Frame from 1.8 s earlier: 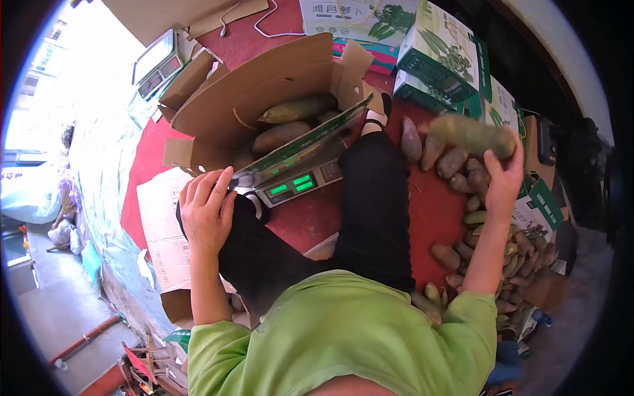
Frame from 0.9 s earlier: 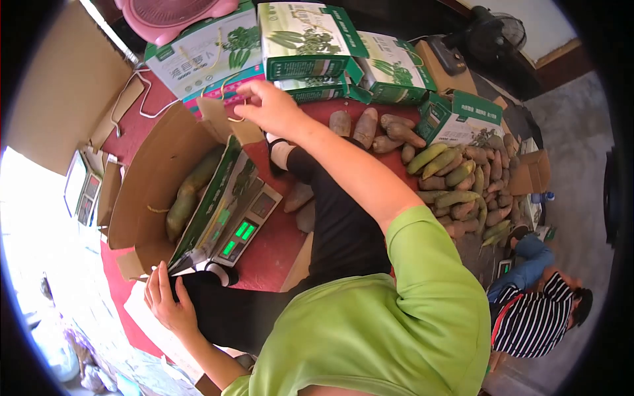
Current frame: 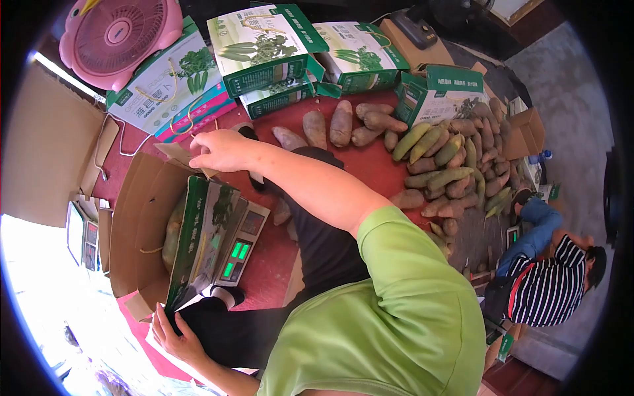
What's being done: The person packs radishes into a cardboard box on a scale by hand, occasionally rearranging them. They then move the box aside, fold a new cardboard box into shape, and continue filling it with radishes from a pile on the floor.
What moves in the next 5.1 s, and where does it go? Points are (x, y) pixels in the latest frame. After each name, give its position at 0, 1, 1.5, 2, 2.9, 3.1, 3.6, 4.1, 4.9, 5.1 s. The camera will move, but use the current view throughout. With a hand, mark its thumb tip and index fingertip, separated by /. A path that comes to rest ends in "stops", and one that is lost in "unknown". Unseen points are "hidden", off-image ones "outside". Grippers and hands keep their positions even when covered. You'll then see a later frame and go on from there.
right hand: (193, 165)/(196, 147) (188, 176)/(192, 156) (192, 178)/(192, 160) (198, 178)/(194, 164) (199, 179)/(200, 169) (198, 178)/(200, 169) (199, 179)/(205, 172) (204, 172)/(204, 163) (201, 139)/(196, 137) (270, 133)/(265, 122)

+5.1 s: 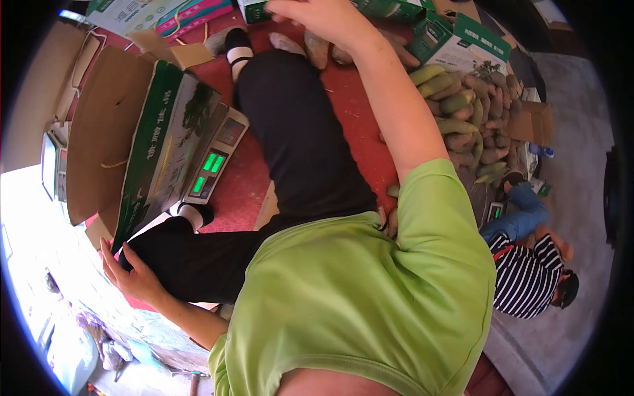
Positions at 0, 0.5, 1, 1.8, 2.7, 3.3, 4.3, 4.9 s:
long pale green radish: (425, 192) (425, 192) (425, 192) (413, 192) (395, 179) (377, 156) (106, 182) (106, 182)
left hand: (121, 245)/(103, 238) (123, 240)/(106, 231) (125, 236)/(109, 229) (123, 236)/(104, 228) (121, 243)/(102, 238) (122, 250)/(107, 242) (124, 251)/(108, 243) (116, 254)/(96, 249)
right hand: (272, 8)/outside (353, 169)/(354, 165) (369, 188)/(369, 184) (419, 200)/(433, 195) (403, 169)/(412, 158) (385, 152)/(389, 139) (87, 74)/(91, 49) (162, 36)/(167, 28)

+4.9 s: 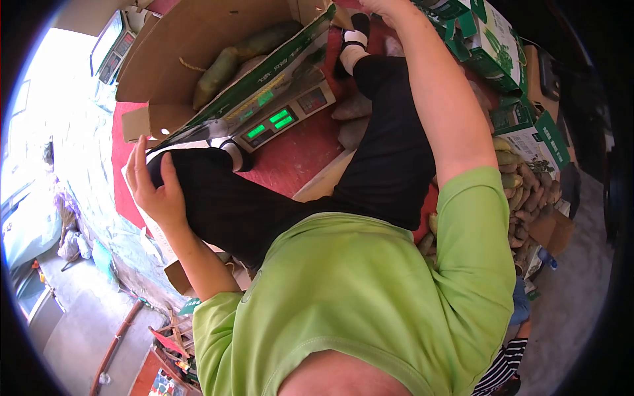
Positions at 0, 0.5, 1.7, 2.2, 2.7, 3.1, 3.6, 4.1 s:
green and white cardboard box: (230, 69) (230, 69) (233, 69) (229, 71) (228, 75) (217, 76) (150, 130) (152, 224)
left hand: (162, 154)/(141, 137) (112, 149)/(115, 142) (138, 131)/(158, 130) (141, 132)/(156, 134) (137, 132)/(156, 129) (131, 137)/(145, 129) (109, 201)/(115, 188) (129, 266)/(136, 256)
right hand: outside outside outside outside outside outside (188, 18)/(185, 21) (160, 185)/(165, 179)

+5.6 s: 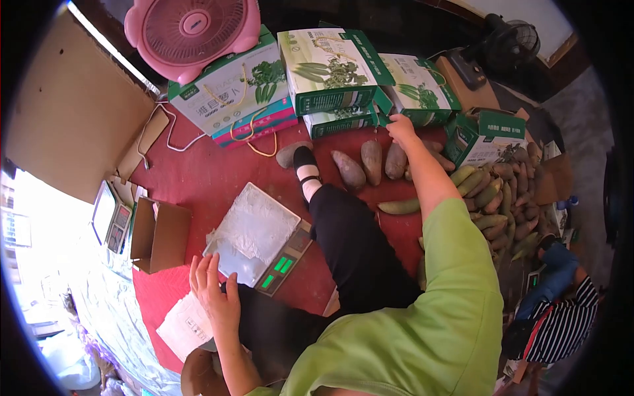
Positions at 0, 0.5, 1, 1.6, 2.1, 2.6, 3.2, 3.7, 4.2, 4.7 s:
green and white cardboard box: (329, 69) (331, 66) (356, 98) (357, 139) (350, 137) (340, 128) (272, 125) (202, 246) (211, 257) (214, 250)
left hand: (229, 277)/(213, 258) (230, 267)/(216, 249) (230, 273)/(215, 256) (229, 282)/(213, 264) (229, 280)/(212, 263) (228, 281)/(211, 264) (232, 287)/(212, 270) (234, 291)/(212, 272) (211, 304)/(196, 295) (200, 302)/(199, 299)
right hand: (386, 126)/(388, 117) (376, 112)/(381, 103) (403, 171)/(405, 152) (412, 187)/(415, 182) (417, 170)/(400, 170) (381, 149)/(376, 145) (361, 171)/(349, 155) (244, 229)/(232, 234) (257, 239)/(250, 242) (282, 226)/(270, 224)

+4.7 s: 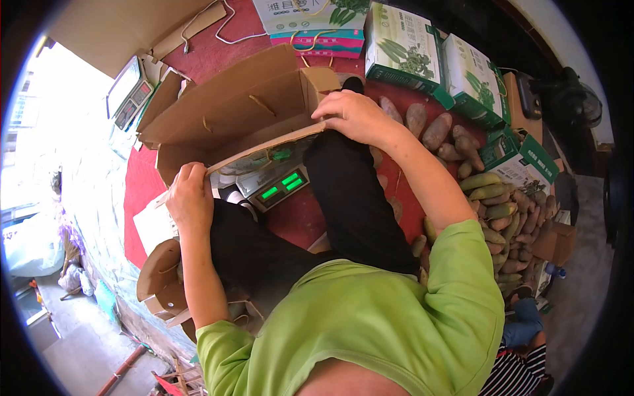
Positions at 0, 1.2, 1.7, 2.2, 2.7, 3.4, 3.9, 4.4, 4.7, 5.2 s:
green and white cardboard box: (243, 124) (268, 117) (270, 120) (267, 113) (256, 113) (244, 120) (254, 117) (264, 121) (276, 122) (275, 124)
dark green radish: hidden (466, 203) (466, 203) (464, 203) (465, 188) (336, 50) hidden hidden hidden hidden
left hand: (203, 176)/(204, 171) (234, 170)/(235, 165) (227, 178)/(231, 167) (223, 182)/(230, 165) (220, 186)/(226, 165) (221, 183)/(225, 167) (222, 185)/(227, 166) (224, 182)/(229, 165) (224, 181)/(233, 163) (226, 174)/(231, 162)
right hand: (329, 123)/(317, 117) (376, 197)/(374, 190) (435, 202)/(440, 193) (473, 221)/(480, 216) (479, 184)/(481, 180) (330, 14)/(316, 4) (248, 140)/(240, 128) (425, 98)/(421, 87) (413, 187)/(414, 181) (429, 224)/(432, 218)

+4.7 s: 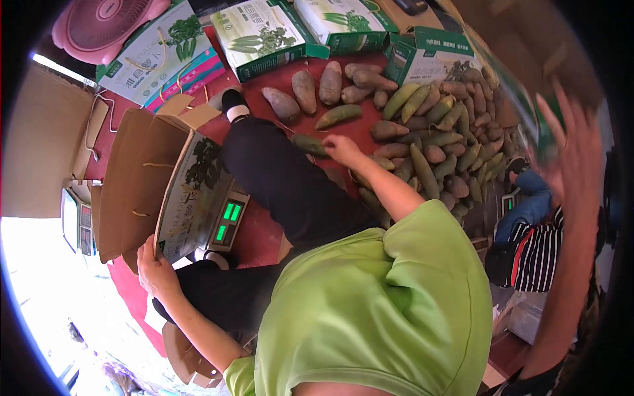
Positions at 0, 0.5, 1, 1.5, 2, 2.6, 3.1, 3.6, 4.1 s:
green and white cardboard box: (163, 183) (165, 185) (159, 184) (151, 179) (148, 181) (148, 187) (143, 188) (134, 196) (156, 182)
stout green radish: hidden (360, 161) (363, 161) (361, 162) (358, 159) (189, 91) (141, 206) (149, 209) hidden
right hand: (327, 149)/(325, 143) (371, 169)/(370, 161) (386, 168)/(383, 157) (379, 168)/(380, 157) (368, 167)/(373, 151) (230, 105)/(213, 62) (152, 193)/(143, 185) (141, 187)/(134, 181) (301, 152)/(299, 147)

